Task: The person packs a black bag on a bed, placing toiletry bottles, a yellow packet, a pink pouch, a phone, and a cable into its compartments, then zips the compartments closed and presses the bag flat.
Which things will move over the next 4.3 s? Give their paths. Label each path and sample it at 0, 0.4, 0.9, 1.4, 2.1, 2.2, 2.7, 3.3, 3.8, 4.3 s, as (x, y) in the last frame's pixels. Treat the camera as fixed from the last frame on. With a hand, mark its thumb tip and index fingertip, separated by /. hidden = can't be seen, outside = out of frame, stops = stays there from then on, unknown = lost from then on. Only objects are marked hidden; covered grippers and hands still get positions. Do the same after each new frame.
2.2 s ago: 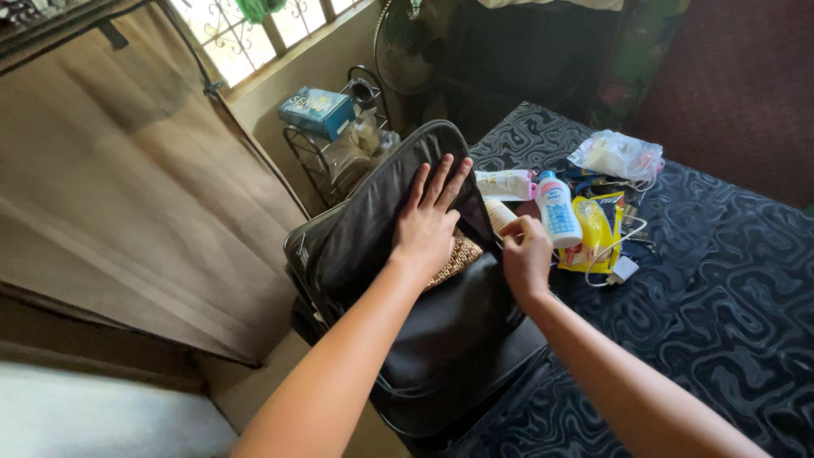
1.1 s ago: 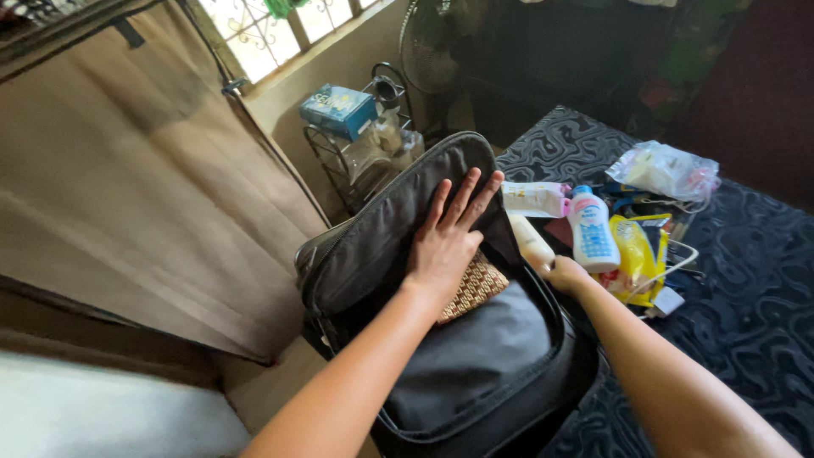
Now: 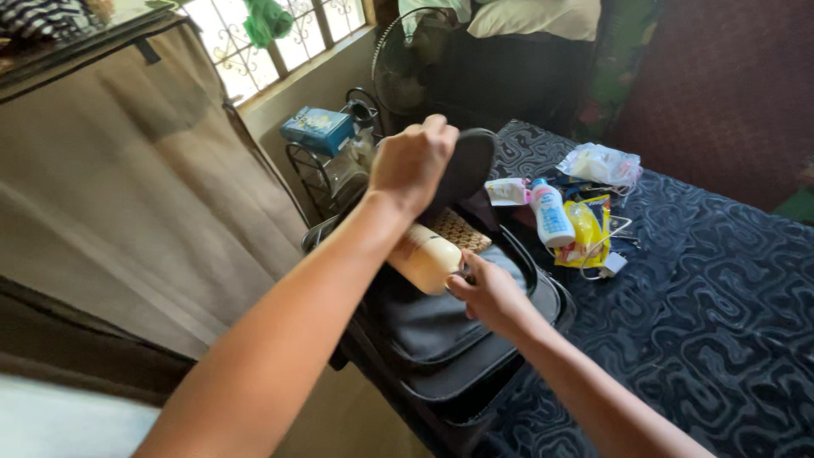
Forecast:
black travel bag: (432, 299) (435, 312) (429, 294) (439, 286) (439, 285) (438, 287) (412, 285) (418, 277) (433, 294) (426, 292)
pink and white pouch: (504, 192) (504, 192) (504, 192) (504, 192) (504, 192) (504, 192) (504, 192) (481, 193) (511, 165) (600, 189)
left hand: (435, 147)/(439, 146) (452, 166)/(456, 171) (445, 150)/(462, 150) (482, 150)/(481, 134) (493, 134)/(487, 108) (491, 133)/(506, 112) (490, 203)/(490, 158) (503, 201)/(505, 169) (480, 210)/(488, 204) (493, 171)/(463, 201)
right hand: (447, 282)/(450, 273) (396, 262)/(406, 249) (407, 237)/(403, 227) (520, 209)/(520, 200) (503, 210)/(512, 202) (504, 211)/(508, 208) (498, 225)/(497, 228) (500, 214)/(497, 224) (524, 198)/(525, 194) (605, 264)/(623, 230)

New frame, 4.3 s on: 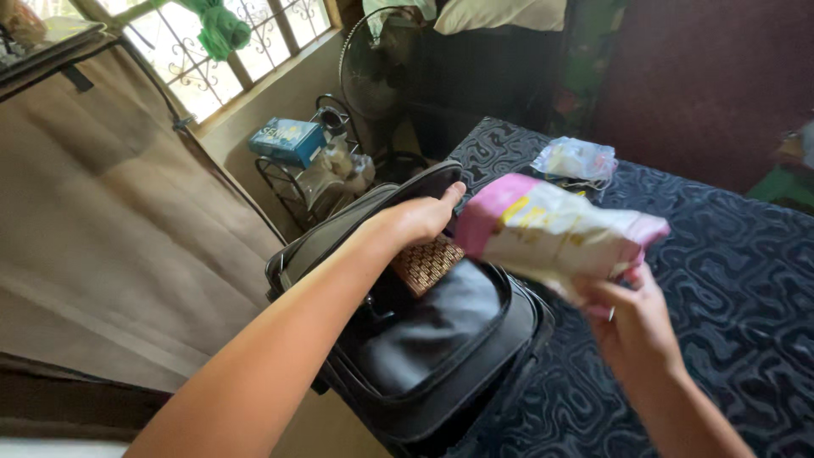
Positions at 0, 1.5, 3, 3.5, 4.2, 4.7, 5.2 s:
black travel bag: (407, 312) (405, 308) (359, 318) (396, 310) (398, 310) (402, 301) (397, 296)
white bottle with blue cap: (528, 211) (528, 211) (512, 228) (506, 266) (467, 240) hidden hidden
left hand: (461, 186)/(435, 217) (487, 216)/(458, 205) (522, 233)/(518, 246) (446, 274)/(446, 265) (443, 243)/(437, 221) (449, 260)/(447, 247) (530, 248)/(519, 219)
right hand: (583, 280)/(599, 241) (423, 282)/(416, 281) (527, 227)/(528, 222) (554, 232)/(539, 230) (476, 232)/(482, 216) (451, 222)/(438, 217) (507, 222)/(510, 218)

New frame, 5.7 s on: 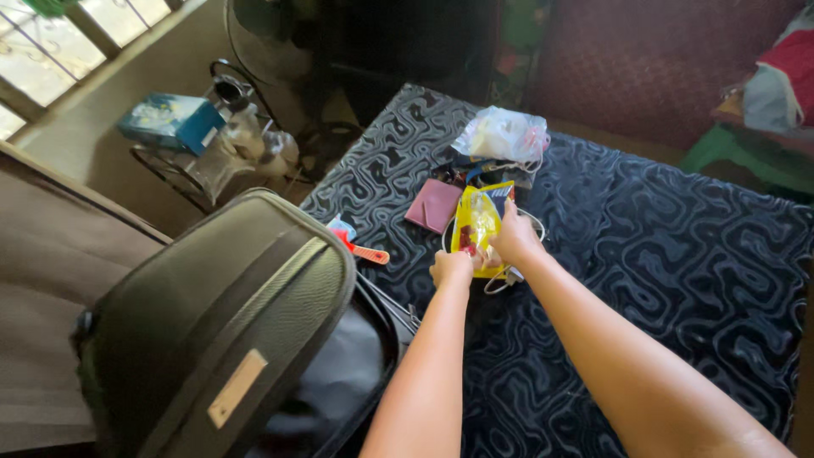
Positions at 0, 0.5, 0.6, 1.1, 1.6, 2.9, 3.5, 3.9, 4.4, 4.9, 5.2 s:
black travel bag: (248, 350) (248, 350) (248, 350) (248, 350) (254, 371) (247, 341) stops
yellow packet: (482, 229) (475, 224) (472, 220) (440, 265) (330, 372) (316, 384) stops
white charger with cable: (507, 276) (507, 276) (507, 276) (507, 276) (507, 276) (507, 276) (492, 242) (493, 245) (491, 241) (527, 210) (541, 243)
left hand: (466, 251)/(449, 254) (463, 248)/(442, 255) (461, 238)/(433, 249) (408, 286)/(395, 267) (260, 401)/(255, 411) (468, 343)/(455, 295) (483, 257)/(439, 244) (457, 256)/(440, 252) (455, 243)/(444, 250) (510, 202)/(523, 208) (511, 222)/(520, 229)
right hand: (491, 239)/(511, 201) (489, 234)/(513, 206) (488, 230)/(509, 205) (491, 232)/(487, 222) (358, 332)/(367, 321) (506, 265)/(507, 257) (510, 268)/(522, 245) (505, 284)/(511, 253) (496, 271)/(501, 257) (542, 233)/(518, 241) (540, 243)/(527, 242)

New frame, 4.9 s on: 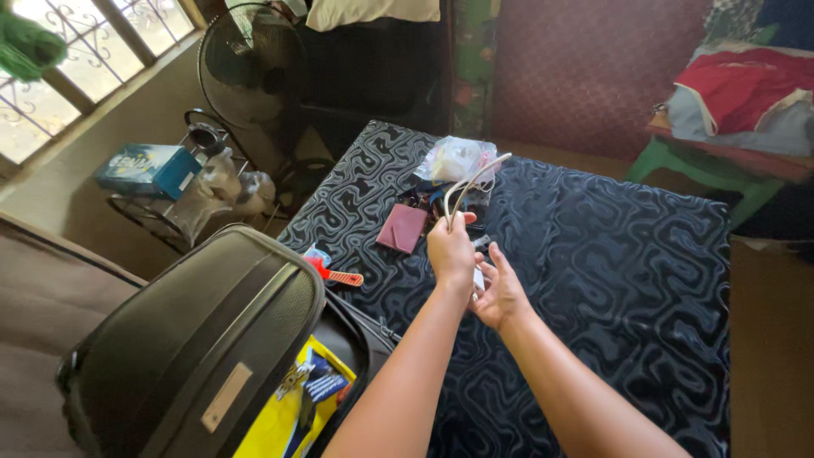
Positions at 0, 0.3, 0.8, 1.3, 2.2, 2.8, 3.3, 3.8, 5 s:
black travel bag: (216, 363) (216, 363) (216, 363) (216, 363) (191, 420) outside outside outside (176, 447)
white charger with cable: (469, 223) (482, 246) (466, 278) (360, 337) (389, 347) (408, 355) (446, 379) (435, 430) (391, 435)
left hand: (458, 217)/(471, 222) (461, 234)/(470, 240) (446, 304)/(437, 289) (287, 412)/(288, 406) outside/(253, 423) outside/(343, 450) outside/(339, 446) outside/(353, 446) outside/(337, 426)
right hand: (493, 243)/(473, 253) (489, 252)/(480, 252) (439, 266)/(430, 262) (319, 343)/(312, 338) (317, 325)/(304, 315) (382, 366)/(376, 354) (435, 406)/(419, 395) (418, 424)/(411, 425) (385, 423)/(392, 400)

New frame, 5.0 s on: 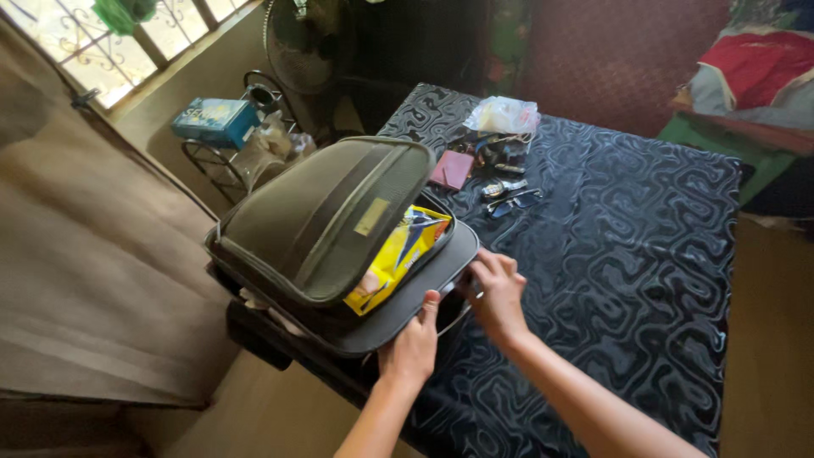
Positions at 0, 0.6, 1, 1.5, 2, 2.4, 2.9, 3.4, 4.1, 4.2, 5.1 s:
black travel bag: (337, 248) (339, 245) (337, 251) (335, 252) (338, 264) (335, 271) (298, 233) stops
white charger with cable: (455, 303) (446, 307) (443, 313) (440, 322) (446, 309) (443, 314) (438, 320) stops
pink wallet: (452, 169) (452, 169) (452, 169) (452, 169) (452, 169) (452, 169) (452, 169) (452, 169) (455, 153) (463, 148) (455, 196)
left hand: (437, 295)/(420, 284) (411, 285)/(408, 299) (414, 288)/(405, 298) (424, 303)/(420, 309) (438, 330)/(417, 312) (422, 350)/(399, 341) (475, 369)/(447, 374) (491, 212)/(484, 216) (459, 185)/(434, 156) (466, 181)/(438, 160) (472, 162)/(462, 159)
right hand: (455, 286)/(461, 268) (455, 326)/(435, 316) (397, 384)/(380, 376) (433, 354)/(420, 347) (453, 335)/(439, 326) (444, 318)/(447, 300) (485, 254)/(486, 249) (511, 201)/(510, 187) (503, 172)/(501, 160) (504, 168)/(506, 148) (507, 167)/(511, 141)

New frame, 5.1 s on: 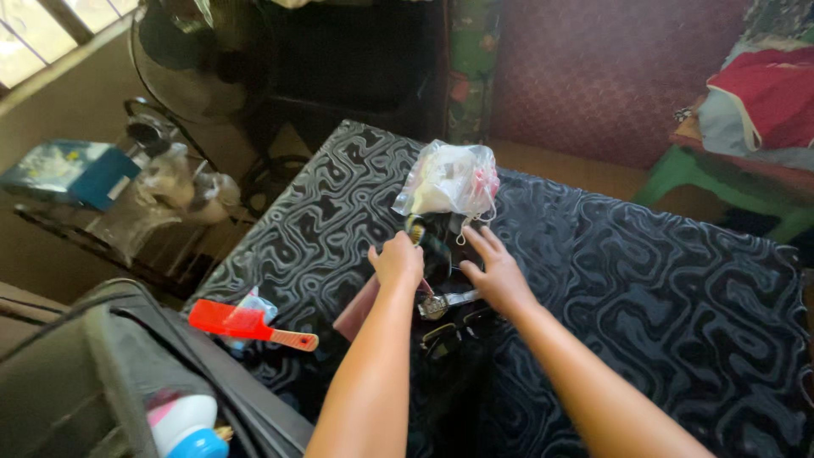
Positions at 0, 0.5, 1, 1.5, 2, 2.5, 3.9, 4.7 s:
black travel bag: (114, 394) (114, 394) (114, 394) (114, 394) (114, 394) (183, 443) outside outside
blue lanyard with keys: (426, 235) (422, 254) (423, 313) outside outside outside hidden hidden
left hand: (418, 247)/(406, 241) (419, 203)/(428, 217) (404, 274)/(412, 289) outside/(417, 423) outside outside outside (402, 436)/(395, 393)
right hand: (463, 267)/(468, 227) (420, 311)/(434, 243) (454, 331)/(444, 295) outside/(422, 401) outside outside outside (407, 415)/(397, 391)

